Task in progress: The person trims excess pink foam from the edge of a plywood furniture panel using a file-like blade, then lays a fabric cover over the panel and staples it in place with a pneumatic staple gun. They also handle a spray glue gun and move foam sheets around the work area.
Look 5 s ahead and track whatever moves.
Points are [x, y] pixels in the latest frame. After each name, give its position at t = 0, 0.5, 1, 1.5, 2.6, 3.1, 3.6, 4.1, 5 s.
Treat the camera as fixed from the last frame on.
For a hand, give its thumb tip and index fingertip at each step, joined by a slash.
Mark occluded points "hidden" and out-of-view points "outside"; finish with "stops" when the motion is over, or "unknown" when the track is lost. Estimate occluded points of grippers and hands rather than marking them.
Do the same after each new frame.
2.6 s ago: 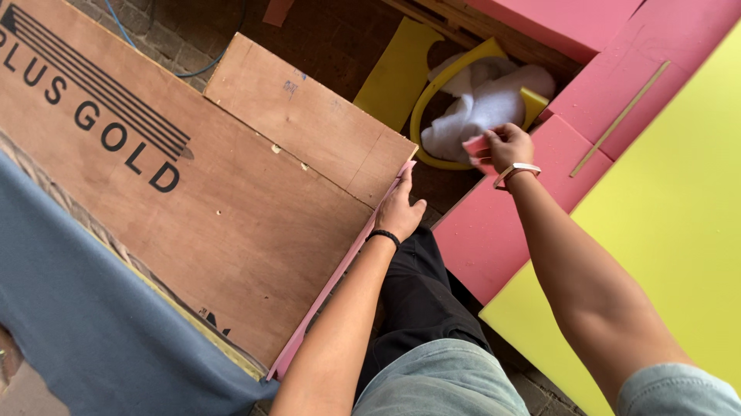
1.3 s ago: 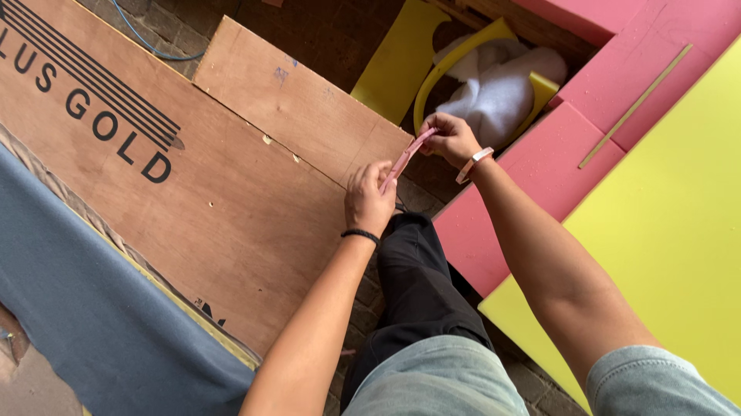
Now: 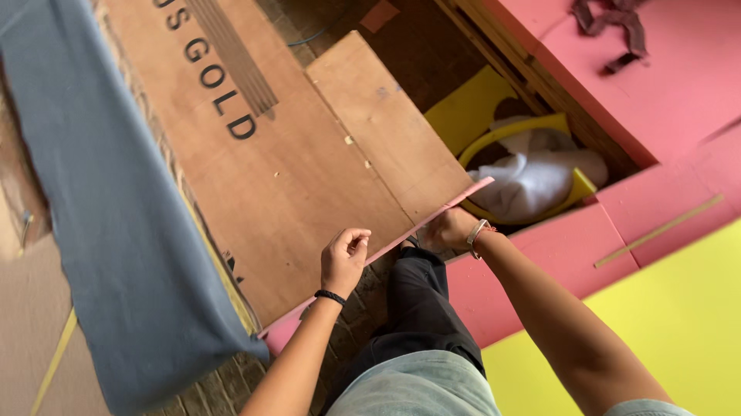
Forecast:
left hand: [363, 239]/[365, 233] [331, 293]/[335, 290] [288, 297]/[290, 295] [342, 298]/[344, 294] [374, 156]/[334, 160] [374, 150]/[360, 164] outside outside outside
right hand: [433, 229]/[425, 224] [374, 242]/[376, 237] [383, 271]/[382, 263] [449, 217]/[443, 210] [448, 54]/[437, 53] outside outside outside outside

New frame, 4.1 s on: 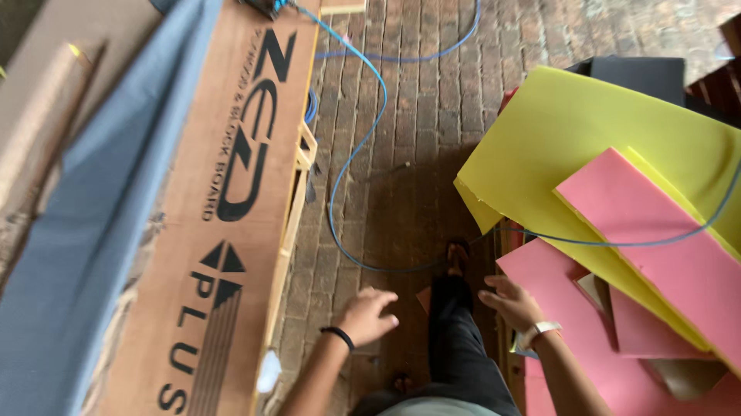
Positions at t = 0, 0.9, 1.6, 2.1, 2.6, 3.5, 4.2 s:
long metal blade: hidden [384, 169] [375, 166] [334, 213] outside outside outside
left hand: [395, 321]/[393, 298] [392, 187]/[390, 185] [393, 186]/[395, 186] [325, 234]/[326, 233] outside outside outside
right hand: [481, 294]/[488, 279] [396, 169]/[395, 162] [389, 174]/[389, 170] [358, 205]/[350, 208] outside outside outside

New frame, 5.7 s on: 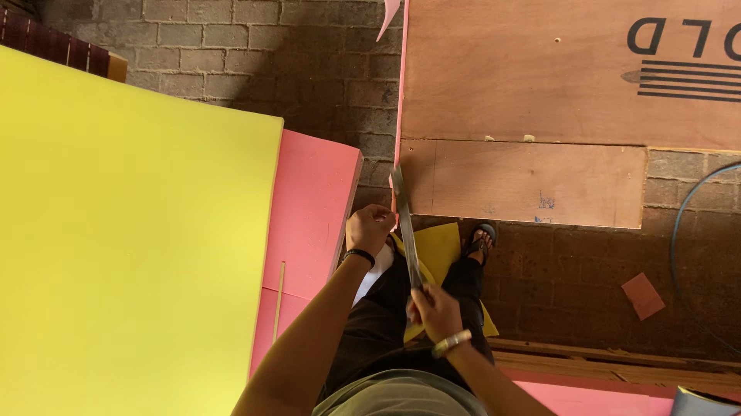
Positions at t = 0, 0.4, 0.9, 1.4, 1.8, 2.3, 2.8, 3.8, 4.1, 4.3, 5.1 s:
long metal blade: [406, 235] [408, 239] [427, 253] [455, 224] [426, 216] [401, 220] [516, 81] [511, 94] [523, 98] [546, 130] [426, 89]
curved pink foam offcut: [394, 202] [392, 199] [397, 199] [404, 192] [409, 185] [405, 191] [371, 201] [318, 21] [318, 26] [299, 55] [320, 61]
left hand: [392, 216]/[390, 216] [393, 217]/[392, 218] [394, 230]/[391, 228] [391, 228]/[387, 227] [402, 228]/[385, 213] [407, 225]/[400, 224] [318, 213]/[311, 214] [307, 12]/[298, 10] outside [327, 5]/outside [331, 17]/[344, 18]
right hand: [412, 287]/[410, 294] [419, 295]/[419, 299] [465, 300]/[467, 294] [497, 238]/[503, 235] [454, 220]/[466, 226] [422, 230]/[438, 245] [554, 181]/[549, 180] [476, 152]/[476, 151] [477, 160]/[479, 157] [489, 171]/[493, 167] [375, 133]/[367, 130]

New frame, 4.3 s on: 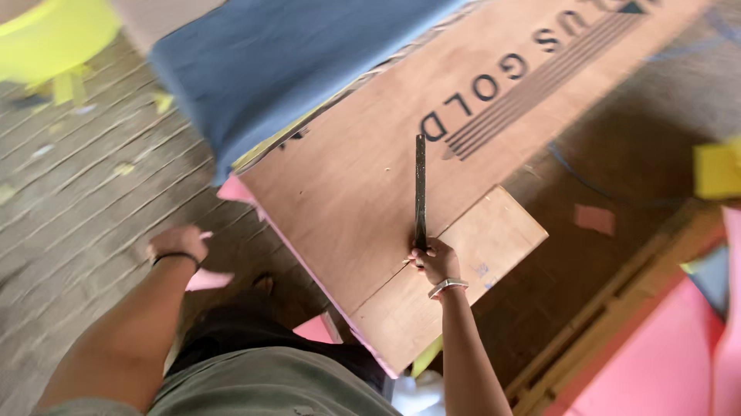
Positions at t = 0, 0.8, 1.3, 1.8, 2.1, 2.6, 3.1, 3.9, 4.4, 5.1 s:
long metal blade: [420, 196] [327, 243] [333, 280] outside outside [346, 413] [347, 375] [306, 362] [292, 334] [277, 266]
curved pink foam offcut: [208, 278] [230, 259] stops
long pink foam strip: [236, 191] [236, 191] [236, 191] [236, 191] [236, 191] [236, 191] [236, 191] [236, 191] [236, 191] [227, 221]
left hand: [209, 244]/[201, 237] [219, 249]/[228, 239] [231, 240]/[238, 235] [268, 322]/[286, 314] [320, 356]/[357, 346] [337, 323]/[373, 323] [338, 324]/[374, 323] [286, 277]/[326, 264] [273, 259]/[318, 252] [220, 223]/[220, 214]
right hand: [414, 249]/[414, 244] [319, 301]/[311, 304] [300, 340]/[297, 339] outside outside outside [337, 393]/[342, 383] [287, 389]/[295, 381] [271, 356]/[279, 350] [275, 270]/[280, 266]

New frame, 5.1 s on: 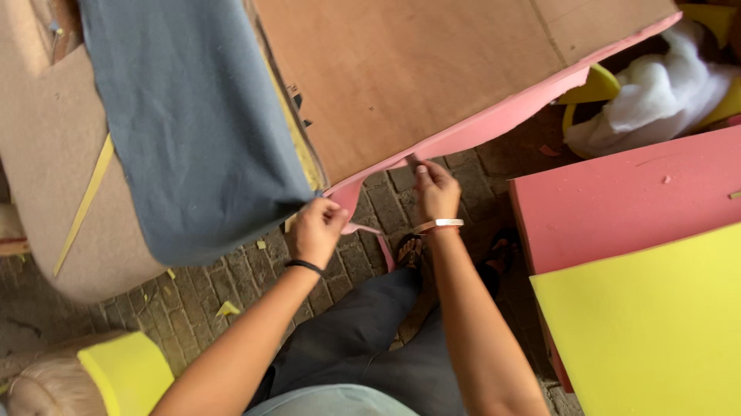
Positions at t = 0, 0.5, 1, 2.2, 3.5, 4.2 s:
long metal blade: [416, 164] [388, 179] [356, 196] [377, 226] outside [708, 101]
blue and taupe fabric cover: [197, 127] [197, 127] [197, 127] [197, 127] outside outside
long pink foam strip: [346, 202] [355, 201] [351, 216] [390, 249] [350, 249] [350, 249]
left hand: [346, 210]/[336, 208] [352, 200]/[318, 196] [343, 201]/[321, 200] [367, 244]/[358, 224] [313, 42]/[313, 71] [527, 144]/[518, 112]
right hand: [420, 165]/[417, 162] [393, 179]/[389, 175] [365, 198]/[360, 196] [403, 254]/[411, 248] outside outside

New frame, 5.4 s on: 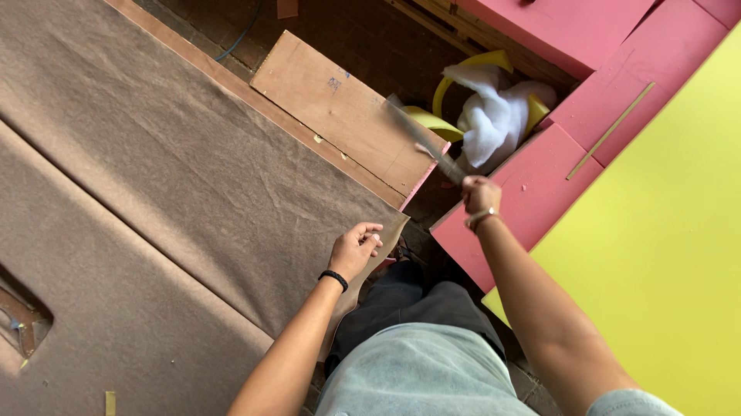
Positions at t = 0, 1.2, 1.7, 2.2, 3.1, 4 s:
long metal blade: [426, 141] outside outside outside outside outside
left hand: [376, 237]/[379, 230] [377, 110]/[350, 97] [377, 118]/[335, 119] [330, 76]/[328, 93] outside outside
right hand: [463, 174]/[460, 176] [526, 7]/[522, 10] outside outside outside outside

